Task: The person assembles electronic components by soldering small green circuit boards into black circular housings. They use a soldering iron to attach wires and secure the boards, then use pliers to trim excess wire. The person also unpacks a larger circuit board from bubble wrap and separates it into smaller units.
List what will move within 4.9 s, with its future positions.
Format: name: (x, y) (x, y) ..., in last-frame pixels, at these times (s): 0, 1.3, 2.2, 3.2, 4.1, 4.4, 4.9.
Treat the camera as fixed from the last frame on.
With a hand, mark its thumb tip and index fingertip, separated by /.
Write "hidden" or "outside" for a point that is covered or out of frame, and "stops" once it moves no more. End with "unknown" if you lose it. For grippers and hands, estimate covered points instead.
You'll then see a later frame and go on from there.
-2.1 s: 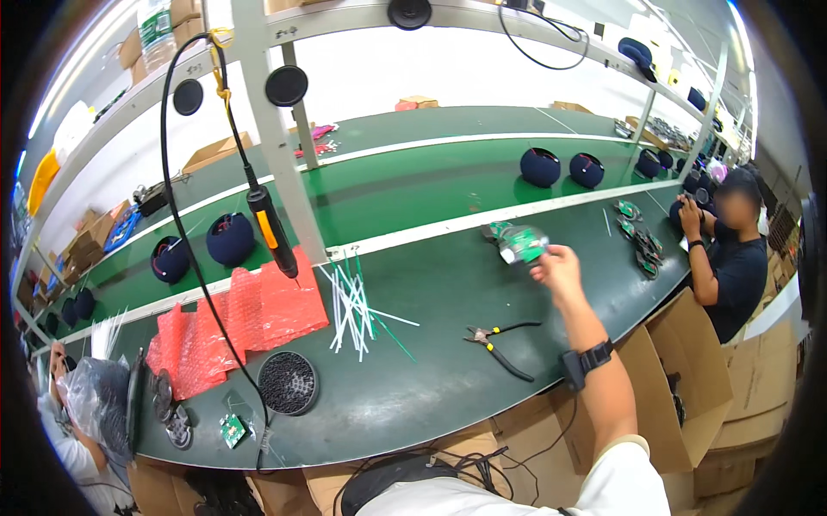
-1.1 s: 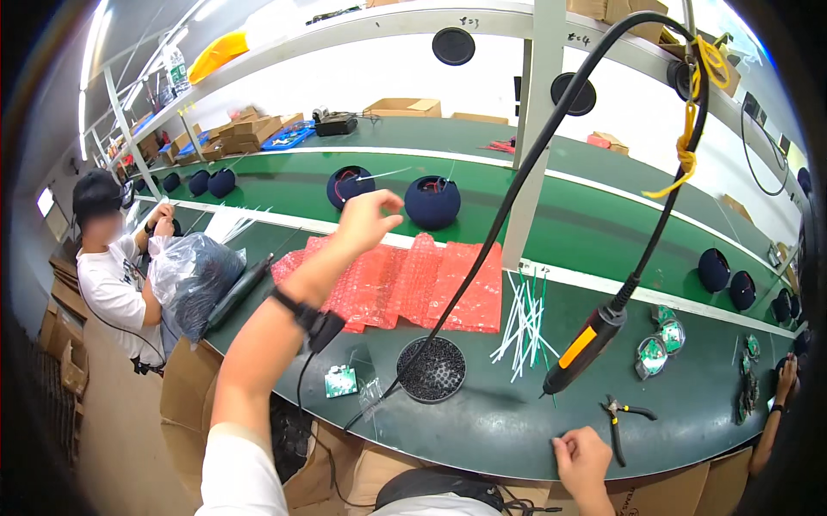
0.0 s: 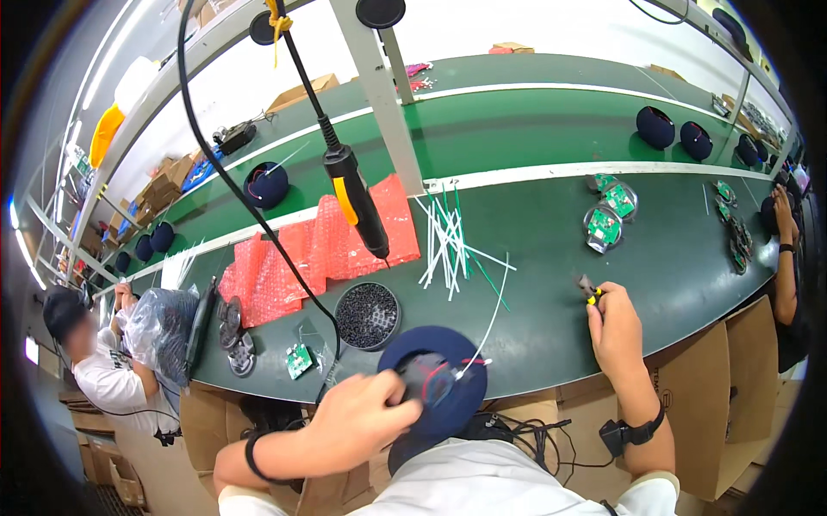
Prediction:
navy round speaker shell: (433, 378) (468, 376) (557, 179) (550, 127) stops
navy round speaker shell: (266, 184) (266, 184) (266, 184) (267, 199) (454, 345) stops
black and yellow cutting pliers: (593, 298) (518, 367) (555, 305) (565, 304) (529, 385) (515, 375) (513, 373)
white zip tie tail: (494, 316) (536, 281) hidden hidden hidden hidden hidden
white zip tie tail: (288, 157) (288, 157) (288, 157) (266, 150) (539, 348) (541, 339) (540, 335)
left hand: (402, 428)/(405, 414) (478, 330)/(474, 324) (333, 357)/(336, 345) (271, 219)/(255, 199) (481, 393)/(490, 349) stops
right hand: (588, 314)/(601, 307) (514, 373)/(518, 348) (569, 222)/(592, 181) (575, 328)/(584, 289) (527, 399)/(530, 372) (517, 385)/(517, 362) (511, 381)/(515, 361)

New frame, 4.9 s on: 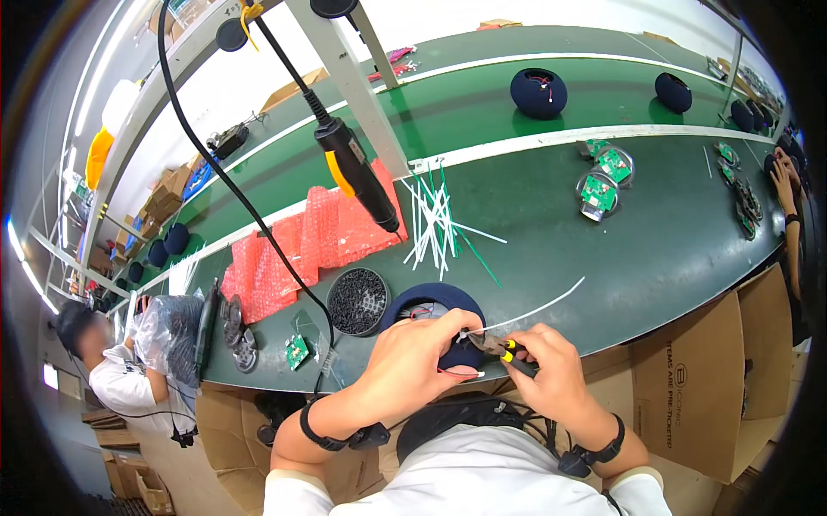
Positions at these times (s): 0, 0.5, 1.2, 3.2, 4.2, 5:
navy round speaker shell: (434, 322) (424, 318) (417, 333) (416, 145) stops
black and yellow cutting pliers: (510, 352) (513, 351) (554, 275) stops
small green circuit board: (298, 351) (298, 351) hidden (394, 348) (461, 365) (443, 361)
black round plastic housing: hidden hidden hidden (237, 358) (431, 357) (447, 359)
white zip tie tail: (532, 311) (544, 314) (346, 206) hidden hidden hidden
left hand: (474, 375)/(475, 327) (493, 340)/(485, 326) (345, 227)/(344, 232) (282, 334)/(253, 323) (452, 398)/(437, 363) (442, 400)/(433, 365)
right hand: (509, 362)/(511, 340) (503, 357)/(509, 339) (470, 385)/(465, 338) (398, 351)/(392, 326) (465, 367)/(459, 346) (466, 358)/(452, 335)

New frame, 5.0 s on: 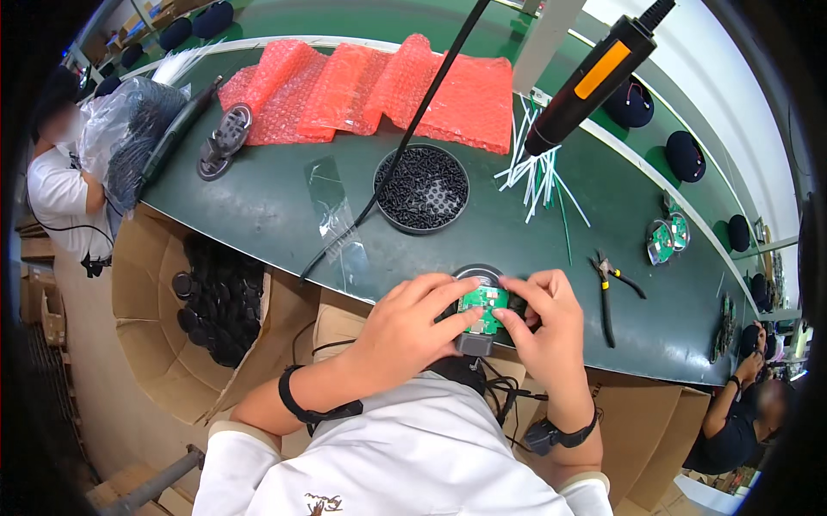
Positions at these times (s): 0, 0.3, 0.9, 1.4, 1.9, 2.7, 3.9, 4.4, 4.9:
black and orange electric screwdriver: (591, 84) (591, 84) (591, 84) (591, 84) (591, 84) (591, 84) (573, 80) (655, 213) (637, 221)
small green circuit board: (483, 307) (493, 291) hidden hidden hidden (483, 289) (483, 294) stops
black round plastic housing: (479, 304) (493, 305) (489, 317) (488, 324) (490, 323) (482, 288) (480, 290) (480, 290) (483, 298)
left hand: (456, 347)/(476, 308) (478, 322)/(482, 286) (483, 332)/(487, 296) (482, 336)/(486, 303) (482, 334)/(486, 303) (468, 332)/(477, 298) (445, 194)/(442, 187) (457, 241)/(465, 229) (468, 287)/(477, 272)
right hand: (504, 315)/(505, 284) (497, 327)/(504, 290) (494, 329)/(500, 302) (498, 331)/(502, 309) (496, 328)/(502, 311) (504, 311)/(499, 298) (548, 99)/(557, 71) (598, 191)/(604, 186) (570, 197)/(577, 182)

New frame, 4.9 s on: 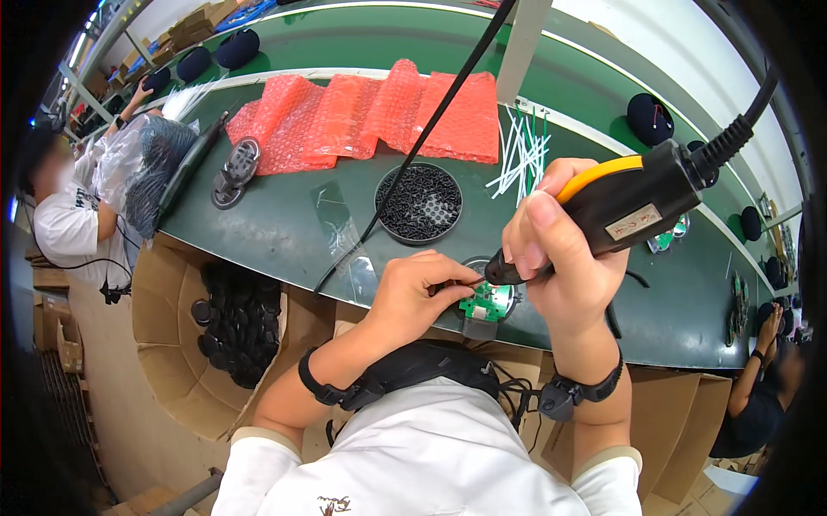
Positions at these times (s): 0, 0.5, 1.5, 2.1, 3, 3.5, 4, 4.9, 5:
black and orange electric screwdriver: (610, 206) (603, 207) (562, 208) (616, 165) (523, 56) stops
small green circuit board: (486, 302) (487, 301) (484, 298) (487, 302) (623, 149) (648, 190) stops
black round plastic housing: (485, 301) (486, 299) (481, 300) (485, 301) (620, 148) (646, 191) (654, 194) stops
left hand: (468, 291)/(475, 276) (471, 293)/(476, 270) (473, 300)/(479, 263) (474, 302)/(481, 266) (450, 283)/(452, 275) (455, 287)/(454, 280) (444, 315)/(445, 307) (291, 331)/(293, 331) (295, 327)/(298, 328)
right hand: (530, 191)/(539, 178) (523, 193)/(537, 182) (470, 206)/(496, 202) (570, 180)/(587, 144) (635, 163)/(634, 159) (644, 195)/(653, 176) (612, 253)/(616, 246) (494, 318)/(497, 314) (489, 319)/(491, 315)

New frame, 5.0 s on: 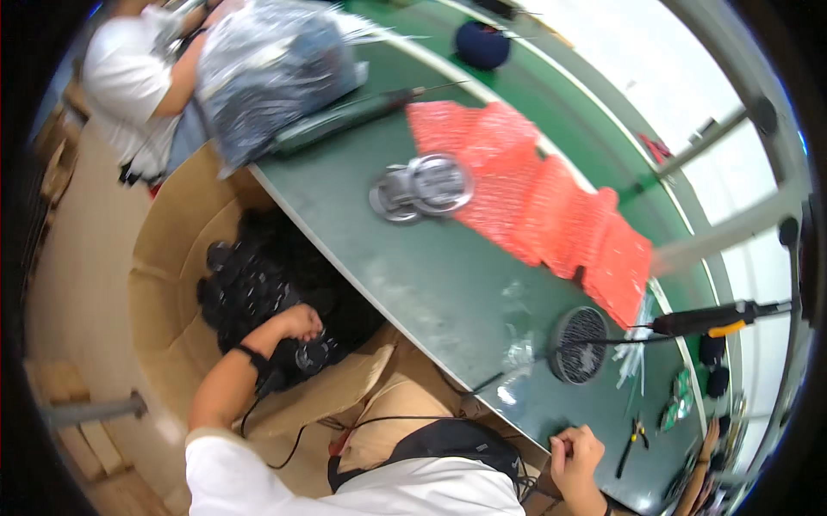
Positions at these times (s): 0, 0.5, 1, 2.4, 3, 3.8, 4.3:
red bubble wrap sheet: (536, 206) (540, 207) (510, 174) (600, 496) (488, 434) (544, 465) (507, 432)
left hand: (317, 329)/(319, 331) (423, 398)/(414, 392) (553, 230)/(566, 210) outside/(626, 500) (536, 466)/(543, 451) (575, 468)/(593, 464) (570, 457)/(583, 456)
right hand: (555, 440)/(562, 441) (605, 276)/(627, 269) (587, 200)/(568, 185) outside/(594, 515) (526, 488)/(542, 458) (571, 458)/(572, 461) (522, 444)/(518, 446)

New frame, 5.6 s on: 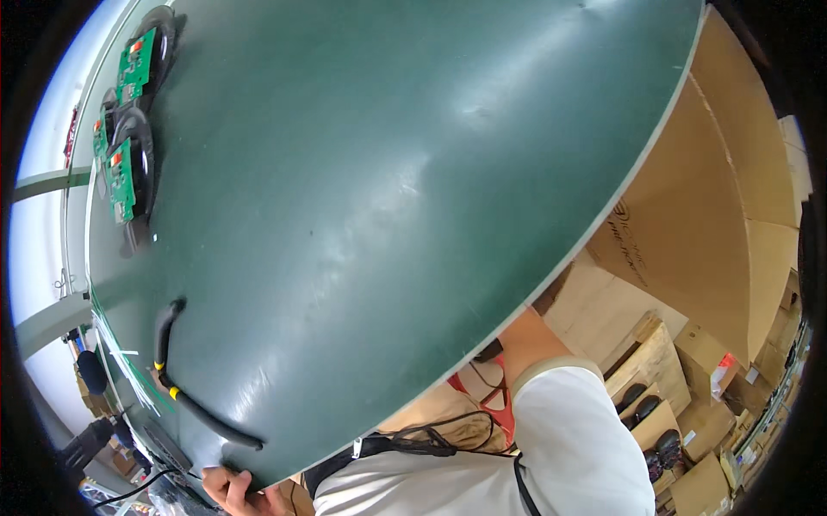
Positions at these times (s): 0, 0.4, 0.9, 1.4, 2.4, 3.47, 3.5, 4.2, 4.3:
black and yellow cutting pliers: (174, 383) (174, 383) (174, 383) (174, 383) (174, 383) (112, 383) (107, 419) outside outside
bubble-wrapped pack of circuit boards: hidden hidden hidden (521, 287) (551, 422) (173, 497) (172, 495) (173, 502) (173, 503)
left hand: (267, 480)/(234, 472) (278, 484)/(241, 475) (271, 477)/(237, 470) (285, 450)/(250, 449) outside/(265, 485) (192, 497)/(162, 494) (193, 494)/(163, 496) (197, 510)/(180, 512) (197, 511)/(181, 513)
right hand: (465, 252)/(478, 243) (461, 259)/(474, 248) (464, 260)/(477, 244) (545, 307)/(552, 294) (634, 457)/(631, 387) (157, 379)/(155, 353) (134, 414)/(123, 383) outside/(181, 507) outside/(179, 508)

